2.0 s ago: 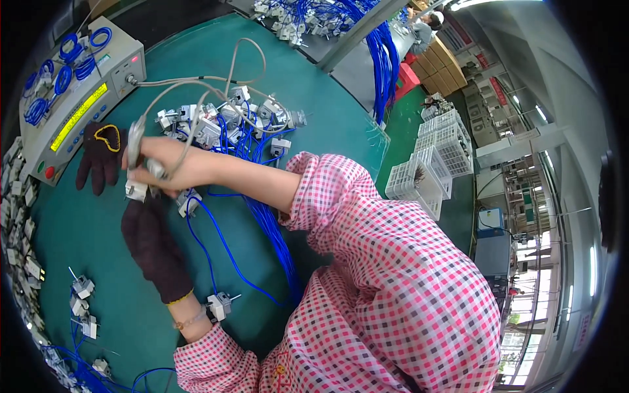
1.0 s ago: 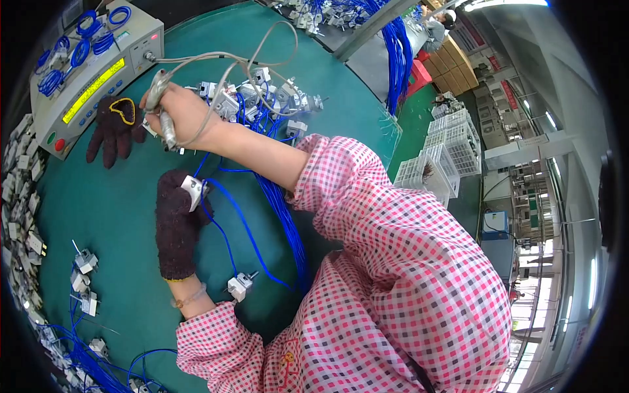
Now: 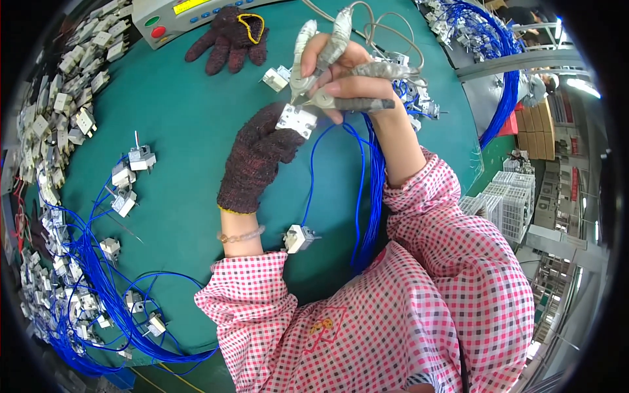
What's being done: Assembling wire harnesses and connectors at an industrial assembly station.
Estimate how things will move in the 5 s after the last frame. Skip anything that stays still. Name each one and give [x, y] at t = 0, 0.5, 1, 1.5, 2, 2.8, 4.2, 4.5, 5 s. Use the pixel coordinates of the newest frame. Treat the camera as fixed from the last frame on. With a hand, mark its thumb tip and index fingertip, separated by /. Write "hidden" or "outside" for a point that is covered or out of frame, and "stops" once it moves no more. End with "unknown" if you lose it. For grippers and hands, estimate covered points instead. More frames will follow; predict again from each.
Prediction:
grey taped test probes: [336, 71] [334, 82] [334, 84] [342, 89] [342, 91] [338, 89] [325, 57] [325, 59] [320, 83]
white thermostat switch with blue lead: [277, 78] [277, 78] [277, 78] [277, 78] [277, 78] [277, 78] [258, 101] [264, 89] [268, 105]
white thermostat switch with blue lead: [297, 121] [297, 125] [297, 125] [302, 131] [299, 130] [298, 132] [302, 156] stops
left hand: [289, 137]/[286, 110] [292, 137]/[286, 113] [291, 136]/[287, 115] [297, 143]/[295, 119] [299, 142]/[293, 118] [301, 144]/[295, 121] [283, 106]/[250, 77] [294, 105]/[256, 71] [296, 112]/[269, 85]
right hand: [338, 92]/[302, 68] [337, 113]/[298, 94] [335, 110]/[306, 99] [337, 114]/[306, 106] [333, 116]/[306, 109] [326, 115]/[299, 105] [298, 52]/[284, 40] [305, 55]/[289, 39] [307, 89]/[281, 78]

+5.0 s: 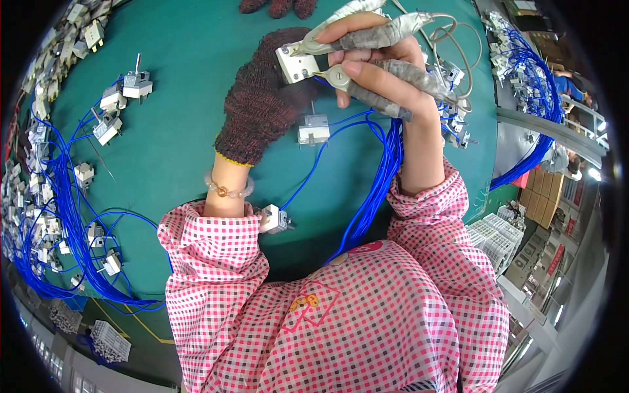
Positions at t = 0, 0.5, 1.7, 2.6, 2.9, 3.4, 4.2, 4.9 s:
grey taped test probes: [369, 61] [367, 61] [368, 59] [385, 52] [382, 54] [357, 55] [353, 58] [447, 36]
white thermostat switch with blue lead: [297, 63] [296, 66] [297, 72] [285, 71] [286, 71] [285, 72] [285, 72] [304, 136]
left hand: [325, 81]/[305, 41] [319, 82]/[301, 44] [315, 88]/[299, 48] [312, 95]/[303, 43] [315, 94]/[303, 46] [313, 92]/[295, 49] [306, 95]/[290, 46] [209, 147]/[207, 131]
right hand: [350, 61]/[325, 37] [339, 70]/[318, 43] [335, 82]/[315, 60] [368, 58]/[361, 32] [352, 57]/[342, 44] [330, 60]/[309, 47] [322, 68]/[304, 54] [460, 17]/[441, 2]

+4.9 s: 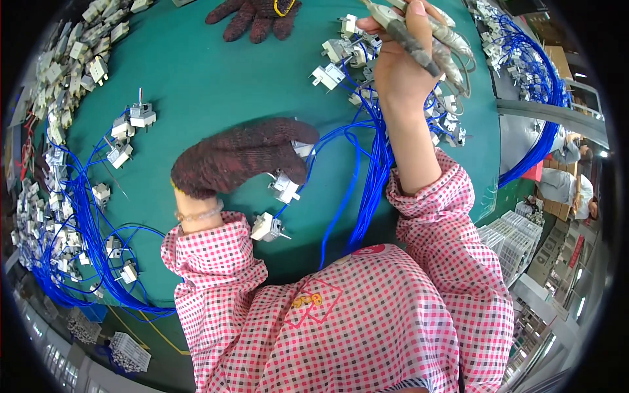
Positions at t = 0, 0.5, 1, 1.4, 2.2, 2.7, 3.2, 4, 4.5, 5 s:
grey taped test probes: [418, 34] [427, 33] [428, 35] [387, 28] [341, 74] [342, 77] [362, 45] [372, 1] [374, 8] [370, 9]
white thermostat switch with blue lead: [328, 76] [328, 76] [297, 88] [299, 94] [295, 103] [298, 104] [292, 101] [314, 180] stops
left hand: [216, 164]/[214, 150] [313, 100]/[293, 72] [301, 107]/[291, 72] [317, 120]/[292, 71] [323, 118]/[290, 85] [317, 119]/[291, 89] [311, 111]/[284, 86] [303, 169]/[299, 165] [301, 170]/[298, 154] [295, 163]/[297, 153]
right hand: [426, 12]/[408, 1] [424, 8]/outside [421, 7]/outside [377, 9]/[357, 5] [313, 93]/[299, 85] [317, 96]/[303, 90] [335, 52]/[320, 41] outside outside outside

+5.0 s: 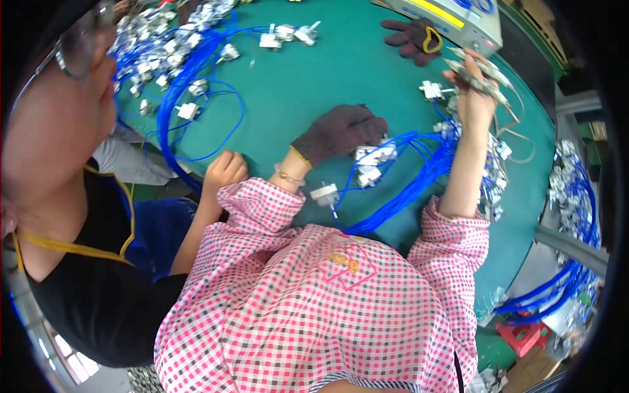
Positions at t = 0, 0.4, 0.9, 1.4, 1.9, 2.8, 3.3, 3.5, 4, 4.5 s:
grey taped test probes: [480, 77] [481, 75] [480, 80] [445, 86] [446, 86] [448, 87] [465, 85] [462, 84] [466, 83] [454, 79]
white thermostat switch with blue lead: [384, 151] [389, 116] stops
white thermostat switch with blue lead: [430, 90] [430, 90] [433, 86] [406, 87] [408, 87] [408, 89] [409, 89] [409, 89] [411, 86] [404, 85]
left hand: [378, 131]/[382, 132] [394, 124]/[385, 107] [434, 103]/[431, 81] [409, 106]/[409, 74] [409, 107]/[411, 75] [410, 109]/[410, 77] [411, 109]/[412, 78] [411, 110]/[411, 79] [413, 108]/[408, 71] [412, 107]/[405, 76]
right hand: [469, 57]/[466, 50] [475, 64]/[470, 55] [467, 63]/[460, 52] [427, 81]/[422, 73] [430, 80]/[425, 73] [430, 86]/[425, 79] [448, 74]/[444, 66] [446, 74]/[441, 66] [453, 71]/[449, 63] [430, 76]/[427, 68]

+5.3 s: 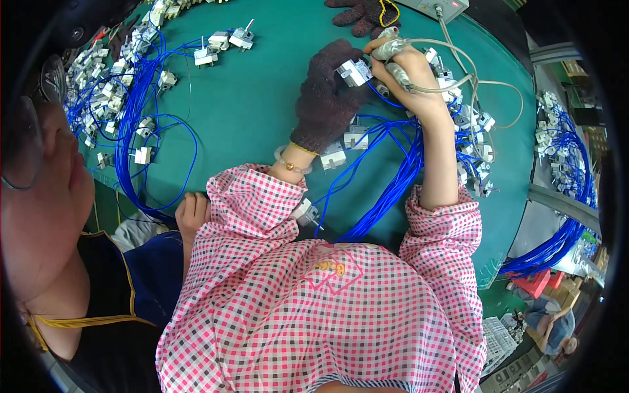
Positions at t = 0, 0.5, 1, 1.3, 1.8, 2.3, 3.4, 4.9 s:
grey taped test probes: [395, 59] [393, 58] [404, 73] [399, 77] [398, 77] [398, 78] [406, 77] [407, 86]
white thermostat switch with blue lead: [355, 73] [355, 73] [356, 85] [356, 88] [354, 87] [355, 87] [363, 87] [363, 86]
left hand: [368, 88]/[352, 56] [367, 93]/[352, 55] [368, 108]/[360, 71] [366, 108]/[364, 79] [373, 111]/[368, 81] [373, 111]/[368, 80] [377, 110]/[372, 78] [376, 108]/[366, 77]
right hand: [373, 61]/[373, 56] [372, 61]/[370, 53] [385, 74]/[376, 65] [375, 81]/[366, 75] [372, 83]/[364, 73] [371, 84]/[362, 74] [380, 82]/[370, 69] [376, 70]/[370, 58]

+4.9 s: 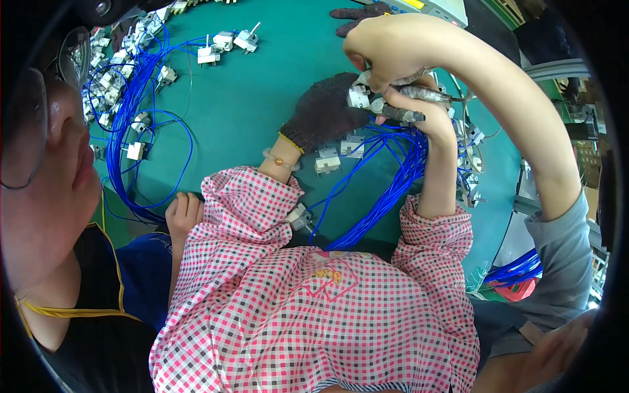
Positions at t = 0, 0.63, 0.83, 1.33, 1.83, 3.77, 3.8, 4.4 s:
grey taped test probes: [403, 98] [398, 101] [399, 106] [393, 116] [381, 114] [457, 96] [454, 98] [459, 96]
white thermostat switch with blue lead: [359, 96] [351, 91] [353, 92] [352, 90] [343, 96] [341, 162] stops
left hand: [371, 118]/[362, 87] [369, 117]/[362, 83] [375, 120]/[366, 81] [372, 116]/[361, 79] [372, 119]/[361, 85] [410, 113]/[412, 78] [410, 114]/[412, 77] [400, 103]/[396, 63]
right hand: [374, 81]/[370, 69] [366, 78]/[365, 71] [363, 81]/[366, 75] [360, 82]/[356, 70] [361, 92]/[360, 78] [449, 81]/[449, 59] [444, 86]/[444, 64] [435, 79]/[438, 66]

